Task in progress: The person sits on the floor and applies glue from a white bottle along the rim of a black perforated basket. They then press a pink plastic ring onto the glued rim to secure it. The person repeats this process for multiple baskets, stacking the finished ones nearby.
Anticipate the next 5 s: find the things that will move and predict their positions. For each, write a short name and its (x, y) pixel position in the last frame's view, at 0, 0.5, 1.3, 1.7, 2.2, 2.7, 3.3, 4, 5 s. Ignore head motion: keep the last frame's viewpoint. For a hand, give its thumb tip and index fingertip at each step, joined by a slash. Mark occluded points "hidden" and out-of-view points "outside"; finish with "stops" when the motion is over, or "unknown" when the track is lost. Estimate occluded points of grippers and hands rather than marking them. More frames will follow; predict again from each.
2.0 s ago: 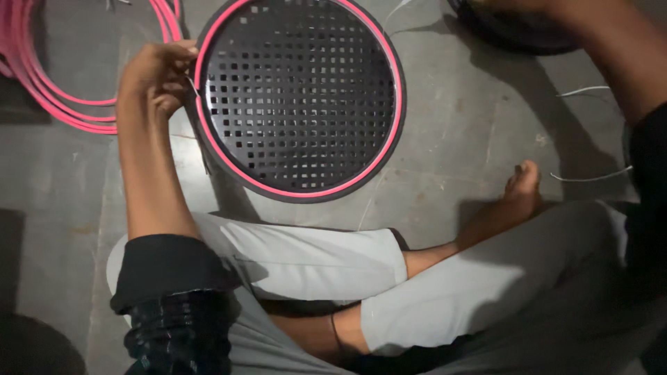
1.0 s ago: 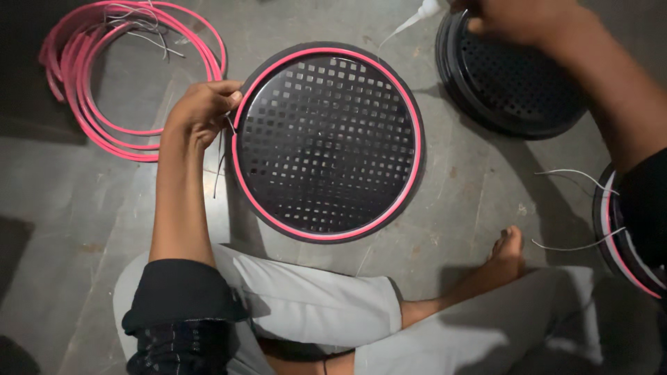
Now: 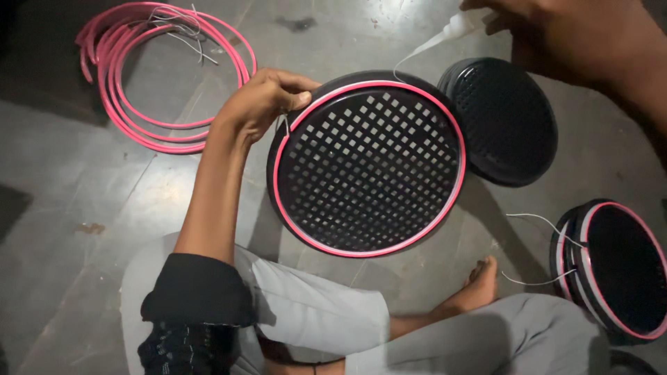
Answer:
black perforated basket with pink rim: (369, 167) (367, 169) (359, 167) (354, 169) (352, 169) (350, 167) (350, 168) (357, 165) (336, 166)
white glue bottle: (464, 23) (440, 19) (383, 40) (347, 62) (333, 66) (357, 58) (425, 35) (528, 109) (466, 176)
left hand: (307, 100)/(325, 91) (311, 104)/(333, 95) (315, 101)/(331, 92) (314, 101)/(330, 92) (311, 102)/(327, 94) (311, 101)/(325, 94) (310, 104)/(323, 95) (308, 101)/(323, 91) (282, 92)/(273, 109)
right hand: (522, 37)/(482, 5) (501, 18)/outside (447, 41)/(398, 15) (407, 50)/(365, 38) (384, 81)/(351, 44) (405, 62)/(365, 35) (472, 44)/(433, 13) (550, 121)/(542, 106) (455, 182)/(476, 165)

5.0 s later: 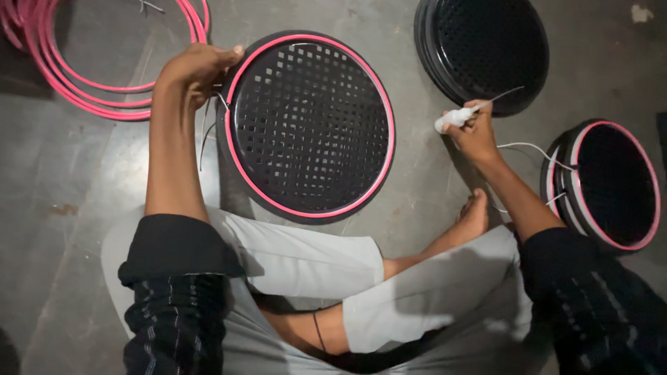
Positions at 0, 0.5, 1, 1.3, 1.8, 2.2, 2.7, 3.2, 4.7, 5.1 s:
black perforated basket with pink rim: (308, 126) (309, 121) (307, 115) (433, 140) (665, 165) (595, 178) (593, 183) (611, 185) stops
black perforated basket: (488, 50) (488, 50) (488, 50) (488, 50) (488, 50) (488, 50) (488, 50) (488, 50) outside outside
left hand: (237, 49)/(230, 70) (241, 42)/(243, 54) (218, 40)/(217, 50) (310, 54)/(315, 59) outside/(661, 99) (616, 104)/(590, 131) (596, 115)/(579, 134) outside (303, 96)/(302, 105) (239, 59)/(258, 88)
right hand: (445, 128)/(467, 107) (438, 165)/(437, 171) (409, 155)/(400, 158) (627, 190)/(605, 171) outside outside/(658, 227) (663, 231)/(662, 232) (666, 289)/(661, 284) (611, 6)/(606, 5) outside

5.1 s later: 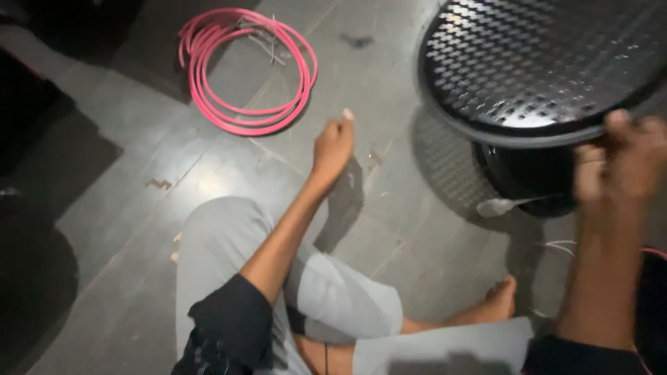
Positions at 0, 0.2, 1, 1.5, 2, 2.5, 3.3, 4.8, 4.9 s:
black perforated basket: (547, 57) (397, 160) (378, 188) (385, 192) (397, 192) stops
pink ring strip with white wire: hidden hidden (245, 88) (250, 71) (350, 124) (495, 200) (490, 156) (390, 199) (392, 203)
left hand: (344, 112)/(347, 133) (324, 113)/(298, 128) (280, 148)/(276, 138) (237, 36)/(232, 22) unknown
right hand: (606, 122)/(623, 136) (473, 193)/(485, 199) (433, 229)/(430, 239) (438, 236)/(434, 246) (427, 214)/(424, 206) (558, 228)/(584, 204) (652, 160)/(622, 185) (444, 239)/(463, 225) (448, 234)/(469, 219)

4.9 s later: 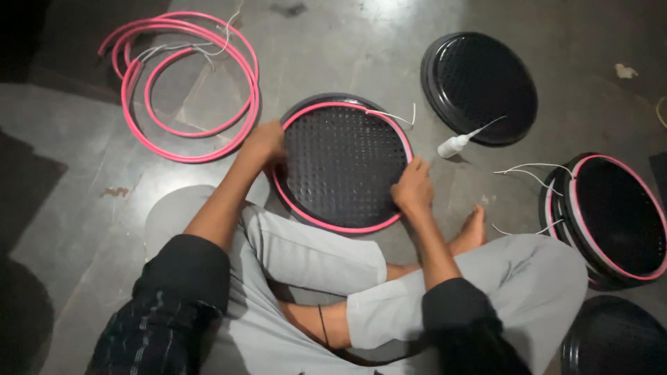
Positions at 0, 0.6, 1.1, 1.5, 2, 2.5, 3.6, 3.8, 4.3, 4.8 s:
white glue bottle: (452, 146) (452, 146) (452, 146) (452, 146) (452, 146) (452, 146) (452, 146) (452, 146) (452, 146) (429, 113)
pink ring strip with white wire: (343, 167) (345, 166) (346, 165) (343, 157) (345, 146) (349, 144) (347, 151) (346, 151) (352, 158) (349, 159)
left hand: (282, 156)/(277, 142) (307, 108)/(306, 106) (300, 114)/(302, 109) (296, 130)/(276, 136) (277, 116)/(277, 112) (281, 125)/(273, 116) (327, 90)/(330, 89) (327, 92)/(331, 90) stops
right hand: (400, 183)/(415, 164) (400, 128)/(400, 125) (397, 127)/(392, 118) (400, 150)/(418, 144) (411, 159)/(417, 151) (413, 148)/(419, 143) (355, 91)/(358, 88) (358, 92)/(356, 88) (445, 165)/(459, 164) (419, 119)/(426, 106)

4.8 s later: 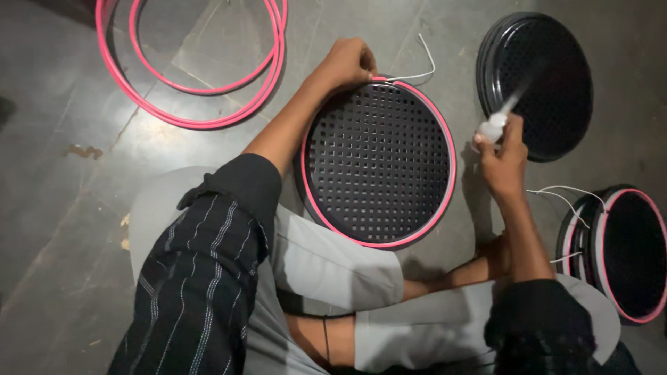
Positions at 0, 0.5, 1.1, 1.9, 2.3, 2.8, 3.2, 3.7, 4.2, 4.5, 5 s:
white glue bottle: (491, 130) (469, 112) (455, 112) (444, 85) (444, 82) (446, 85) (451, 89) (474, 98) (474, 104) stops
left hand: (370, 78)/(371, 71) (367, 79)/(368, 76) (361, 73)/(368, 71) (366, 72)/(370, 69) (367, 75)/(379, 68) (360, 73)/(375, 68) (364, 71)/(374, 66) (364, 71)/(372, 66) (361, 72)/(372, 66) (362, 72)/(372, 66) (354, 72)/(373, 67)
right hand: (480, 138)/(494, 124) (463, 123)/(476, 104) (457, 123)/(460, 102) (458, 101)/(450, 83) (460, 98)/(453, 84) (462, 100)/(458, 87) (467, 106)/(461, 91) (477, 114)/(478, 94) (462, 109)/(483, 95) (459, 114)/(483, 95) (457, 113)/(479, 96)

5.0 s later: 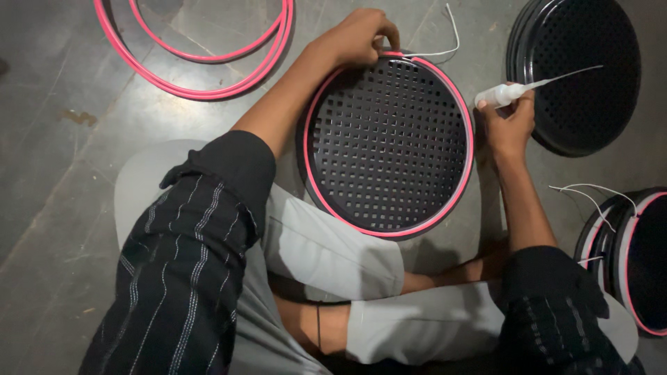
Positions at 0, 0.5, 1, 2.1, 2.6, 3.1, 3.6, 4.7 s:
white glue bottle: (499, 96) (501, 93) (485, 74) (425, 50) (437, 41) (448, 41) (518, 77) (500, 96)
black perforated basket: (387, 145) (387, 145) (390, 138) (384, 132) (384, 131) (389, 133) (390, 134) (370, 128)
pink ring strip with white wire: (389, 144) (390, 143) (394, 136) (393, 130) (393, 128) (396, 131) (392, 132) (374, 122)
left hand: (371, 52)/(391, 47) (368, 44)/(380, 40) (347, 55)/(348, 40) (351, 50)/(348, 38) (351, 50)/(348, 37) (349, 51)/(349, 36) (344, 53)/(342, 43) (366, 26)/(345, 10)
right hand: (481, 103)/(507, 86) (486, 99)/(505, 85) (465, 87)/(478, 62) (447, 61)/(440, 48) (462, 49)/(453, 40) (473, 49)/(469, 41) (510, 98)/(524, 77) (437, 162)/(453, 176)

